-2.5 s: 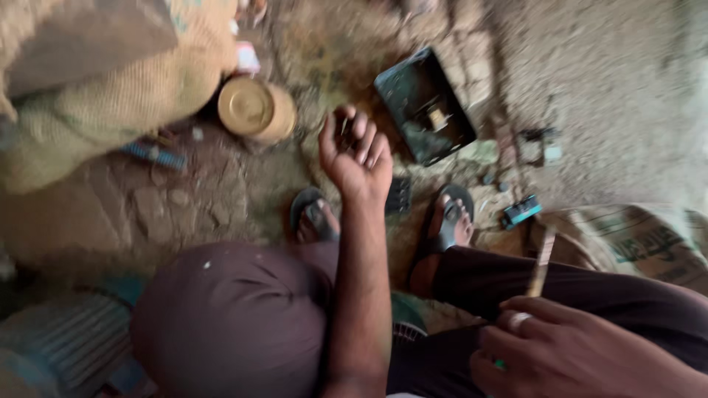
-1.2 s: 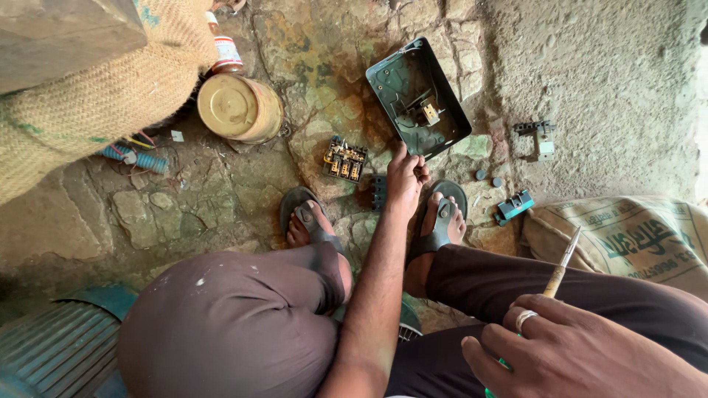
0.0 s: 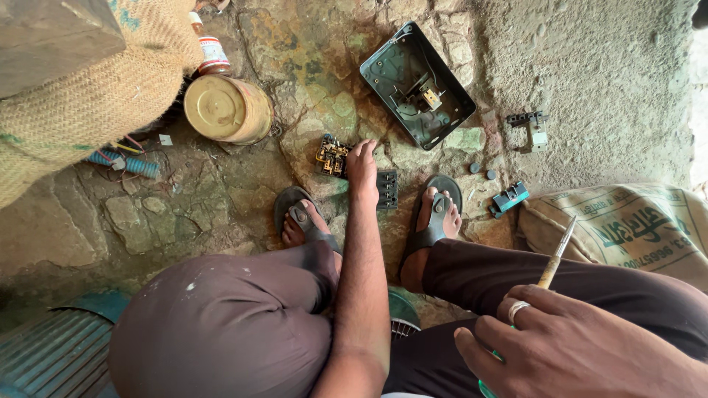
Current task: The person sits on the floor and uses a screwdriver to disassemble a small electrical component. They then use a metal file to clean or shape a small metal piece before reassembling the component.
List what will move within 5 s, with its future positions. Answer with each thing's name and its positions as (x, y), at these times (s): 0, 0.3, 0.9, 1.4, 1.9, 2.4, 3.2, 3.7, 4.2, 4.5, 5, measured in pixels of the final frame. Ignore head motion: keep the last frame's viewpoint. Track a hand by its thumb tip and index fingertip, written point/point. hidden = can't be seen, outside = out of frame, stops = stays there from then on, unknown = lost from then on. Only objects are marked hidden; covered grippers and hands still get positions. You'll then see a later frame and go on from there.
green-handled screwdriver: (541, 287) (541, 283) (549, 294) (526, 288) (526, 268) (532, 278) (527, 277) (557, 232) (625, 226) (625, 252) outside
black ribbed terminal block: (386, 190) (386, 190) (386, 190) (386, 190) (386, 190) (385, 190) (388, 176) (454, 197) (460, 253) (452, 306) (400, 268)
bunch of small screws and metal bits: (374, 149) (374, 150) (386, 153) (387, 156) (387, 156) (387, 156) (387, 156) hidden hidden hidden hidden
left hand: (373, 140)/(371, 137) (371, 139)/(371, 134) (380, 140)/(378, 136) (379, 183)/(375, 184) (366, 183)/(358, 186) (395, 186)/(355, 182) (400, 181)/(371, 166) (463, 194)/(432, 137) (470, 262)/(407, 171) (353, 324)/(424, 178) (346, 240)/(402, 141)
right hand: (510, 375)/(474, 333) (510, 372)/(481, 331) outside/(467, 348) (520, 329)/(456, 312) (538, 310)/(472, 286) (561, 296)/(514, 265) (556, 304)/(513, 269) (512, 248)/(510, 185) (529, 248)/(517, 190) (543, 257)/(510, 226) (698, 270)/(619, 224)

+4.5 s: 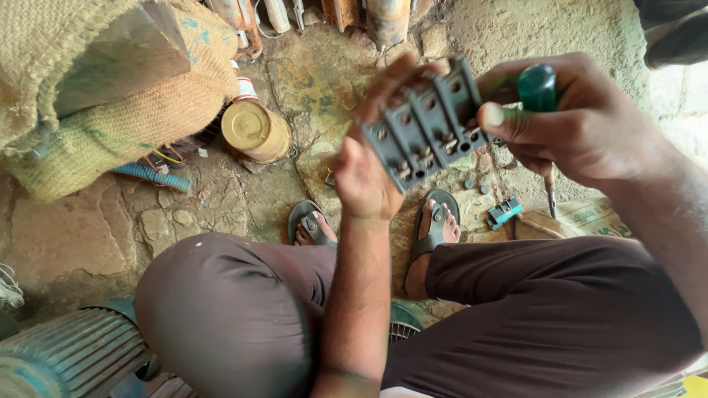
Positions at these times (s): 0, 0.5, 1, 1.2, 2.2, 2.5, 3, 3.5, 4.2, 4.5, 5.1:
green-handled screwdriver: (540, 111) (592, 64) (586, 109) (584, 110) (582, 120) (559, 78) (562, 69) (555, 80) (556, 102) (565, 95) (552, 82)
black ribbed terminal block: (426, 125) (393, 120) (435, 125) (438, 127) (441, 131) (427, 127) (422, 127) (421, 125) stops
left hand: (363, 160)/(406, 74) (357, 123)/(393, 71) (422, 162)/(436, 92) (425, 164)/(441, 94) (434, 172)/(436, 104) (422, 163)/(425, 98) (418, 162)/(419, 97) stops
right hand: (489, 121)/(470, 121) (557, 72)/(526, 81) outside/(693, 95) outside/(697, 99) (702, 126)/(658, 108) (700, 91)/(618, 51) (654, 57)/(625, 14) (595, 103)/(599, 32) (526, 129)/(574, 55) (522, 128)/(566, 74) (522, 118)/(566, 24)

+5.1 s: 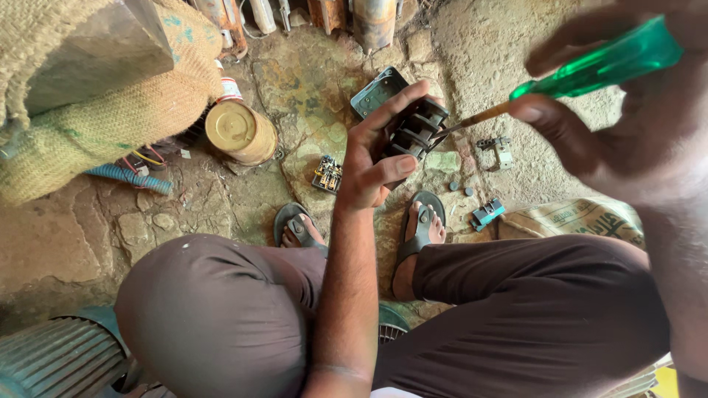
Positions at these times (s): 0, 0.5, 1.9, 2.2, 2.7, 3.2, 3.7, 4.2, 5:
green-handled screwdriver: (548, 88) (541, 108) (517, 117) (505, 105) (517, 79) (535, 94) (486, 199) (456, 246) (456, 246)
black ribbed terminal block: (415, 129) (391, 131) (403, 134) (406, 134) (387, 186) (386, 206) (385, 223) stops
left hand: (412, 163)/(415, 101) (380, 155)/(394, 90) (394, 164)/(408, 99) (397, 160)/(411, 102) (411, 177)/(388, 169) (402, 216)/(375, 190) (375, 173)/(370, 168) (383, 180)/(381, 163) (378, 170)/(377, 155)
right hand: (518, 123)/(561, 34) (515, 123)/(520, 84) (559, 130)/(578, 61) (513, 118)/(562, 37) (526, 89)/(561, 8) (535, 86)/(531, 28) (475, 183)/(474, 154) (462, 186)/(458, 172) (497, 99)/(499, 98)

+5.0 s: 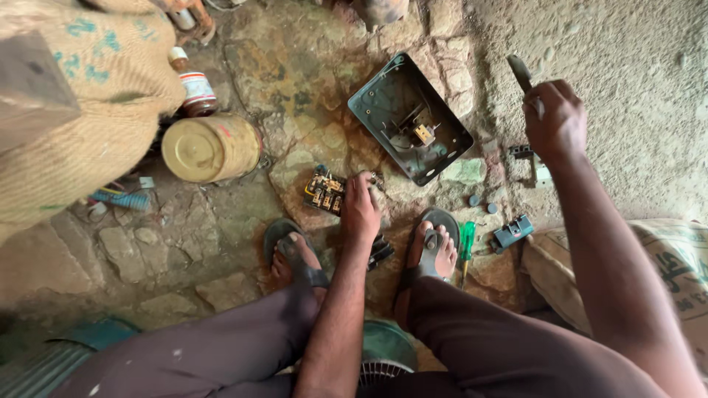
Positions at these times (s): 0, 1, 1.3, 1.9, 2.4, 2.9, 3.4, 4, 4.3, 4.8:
flat metal file: (525, 84) outside outside outside outside outside outside outside outside outside
small metal contact piece: (373, 181) (340, 367) outside outside outside outside hidden hidden hidden hidden
left hand: (371, 190)/(369, 175) outside/(359, 357) outside outside outside outside outside outside outside outside
right hand: (528, 103)/(531, 102) outside outside outside outside outside outside outside outside outside

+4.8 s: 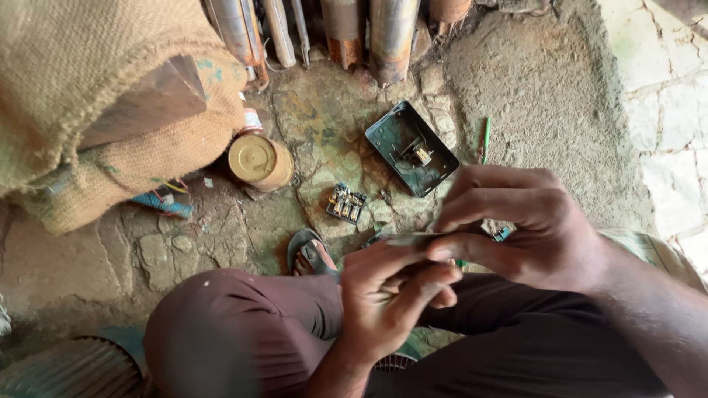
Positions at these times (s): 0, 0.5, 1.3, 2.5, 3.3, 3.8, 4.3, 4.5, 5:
flat metal file: (420, 240) (424, 242) (448, 233) (435, 239) (430, 238) (456, 174) (470, 168) (466, 167) (476, 163)
small metal contact piece: hidden hidden (441, 253) (437, 263) (453, 262) (431, 252) (401, 216) (406, 211) (400, 208)
left hand: (452, 273)/(454, 265) (451, 273)/(452, 262) (442, 271)/(443, 251) (447, 273)/(448, 263) (445, 264)/(446, 246) (434, 248)/(433, 233) (397, 210)/(395, 211) (398, 213)/(395, 208) (388, 193)/(377, 180)
right hand: (449, 249)/(448, 242) (447, 251)/(451, 245) (460, 239)/(464, 232) (456, 243)/(460, 241) (455, 231)/(457, 230) (467, 185)/(474, 186) (487, 183)/(497, 172) (486, 182)/(500, 172) (494, 174)/(504, 161)

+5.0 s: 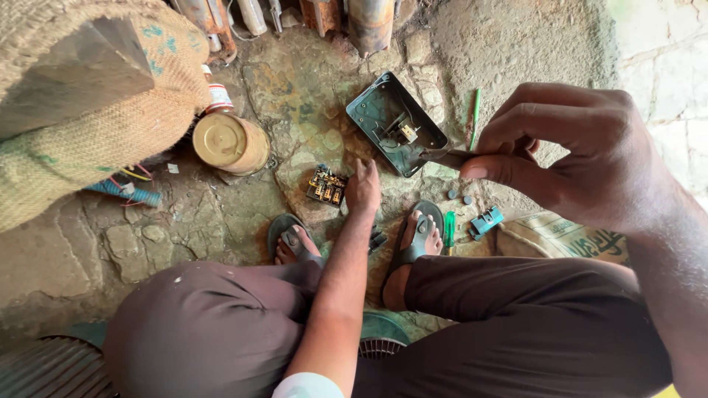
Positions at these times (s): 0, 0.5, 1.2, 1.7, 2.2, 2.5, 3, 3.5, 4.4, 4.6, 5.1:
flat metal file: (454, 159) (442, 130) (438, 147) (431, 152) (470, 135) (458, 129) (451, 144) (441, 149) (472, 130) (491, 123) (470, 138)
small metal contact piece: (365, 163) (390, 135) (434, 157) (428, 163) (420, 143) (444, 145) (455, 166) (441, 160) (426, 147) (427, 148) (423, 141)
left hand: (371, 174)/(359, 160) (387, 140)/(387, 134) (440, 173)/(437, 138) (436, 177)/(432, 146) (404, 144)/(431, 148) (442, 169)/(462, 155) (449, 183)/(464, 182) (445, 177)/(464, 165) (421, 168)/(438, 140) (425, 167)/(442, 138) (416, 164)/(435, 133)
right hand: (474, 173)/(486, 157) (461, 138)/(474, 125) (453, 163)/(463, 144) (445, 174)/(458, 146) (477, 147)/(492, 135) (472, 144)/(488, 129) (460, 154)/(483, 150) (451, 157)/(473, 149) (474, 131)/(499, 124) (503, 118)/(522, 110) (466, 152)/(471, 132)

